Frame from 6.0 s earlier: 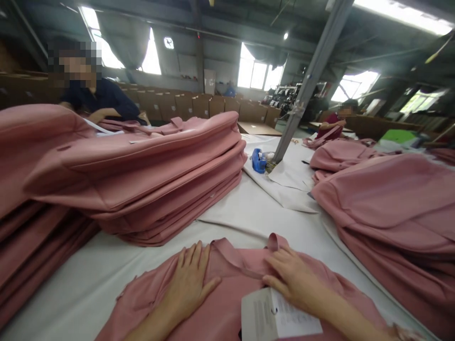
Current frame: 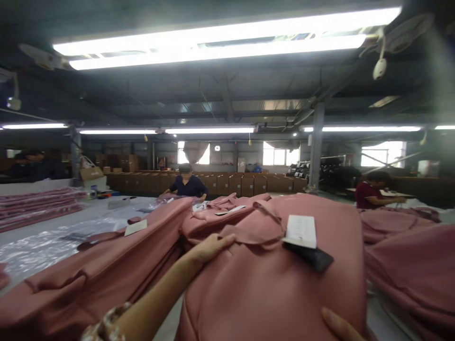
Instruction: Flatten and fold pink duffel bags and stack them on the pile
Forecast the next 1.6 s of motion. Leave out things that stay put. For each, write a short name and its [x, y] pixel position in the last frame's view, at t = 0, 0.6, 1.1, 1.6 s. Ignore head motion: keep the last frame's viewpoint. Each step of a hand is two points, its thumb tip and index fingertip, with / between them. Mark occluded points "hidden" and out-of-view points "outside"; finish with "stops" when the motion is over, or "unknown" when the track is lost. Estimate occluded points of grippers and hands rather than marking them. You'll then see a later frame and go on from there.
pink duffel bag with hang tags: [277, 270] [220, 204] [219, 215] [217, 217]

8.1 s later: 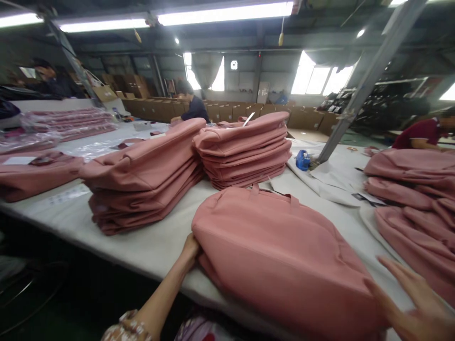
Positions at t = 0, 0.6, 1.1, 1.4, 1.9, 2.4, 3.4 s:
pink duffel bag with hang tags: [284, 260] [263, 248] [264, 246] [265, 246] [258, 244] [253, 240] [244, 229]
left hand: [205, 230]/[208, 234] [193, 236]/[195, 246] [210, 258]/[201, 246] [203, 250]/[200, 249] [190, 259]/[187, 266] [251, 315]/[263, 278] [283, 324]/[298, 293]
right hand: [364, 278]/[375, 253] [262, 255]/[271, 260] [258, 256]/[267, 258] [258, 253]/[265, 248] [254, 252]/[250, 254] [227, 246]/[232, 242] [329, 270]/[324, 248]

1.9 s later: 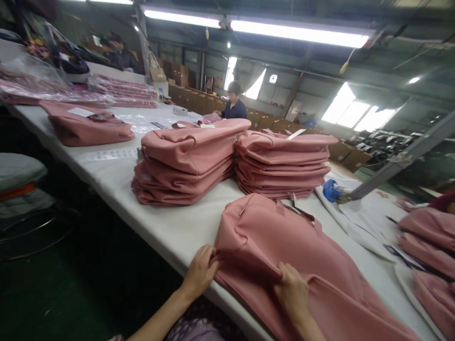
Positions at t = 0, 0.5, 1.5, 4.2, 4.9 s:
pink duffel bag with hang tags: [295, 265] [291, 259] [277, 243] [305, 248] [305, 272]
left hand: [220, 256]/[217, 261] outside/[299, 305] outside/[336, 338] [325, 323]/[344, 330] [234, 242]/[247, 241]
right hand: [283, 271]/[279, 272] [264, 256]/[269, 253] [374, 324]/[370, 296] outside/[378, 315] [385, 333]/[356, 306]

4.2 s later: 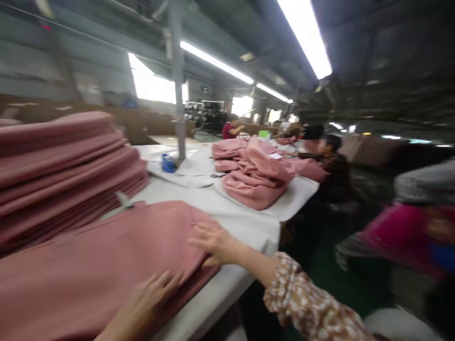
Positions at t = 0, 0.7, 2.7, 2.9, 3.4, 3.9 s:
pink duffel bag with hang tags: [107, 270] [133, 282] [131, 294] [101, 313] [90, 322] [97, 322]
left hand: [169, 296]/[185, 276] outside unknown
right hand: [203, 260]/[191, 242] [210, 237]/[194, 242] [225, 261]/[201, 260] [224, 267]/[203, 260] [199, 234]/[214, 213] [209, 247]/[216, 233]

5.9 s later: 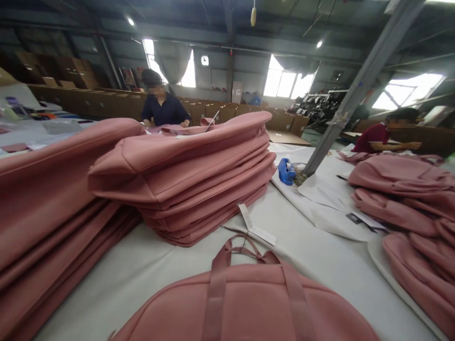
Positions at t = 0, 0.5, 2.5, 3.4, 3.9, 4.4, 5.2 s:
pink duffel bag with hang tags: [249, 313] [231, 297] [226, 332] [256, 325] [263, 327] [263, 329] [257, 316]
right hand: [295, 336]/[275, 310] [278, 262]/[279, 270] [297, 289]/[292, 267] outside/[305, 322] outside outside [327, 286]/[321, 285]

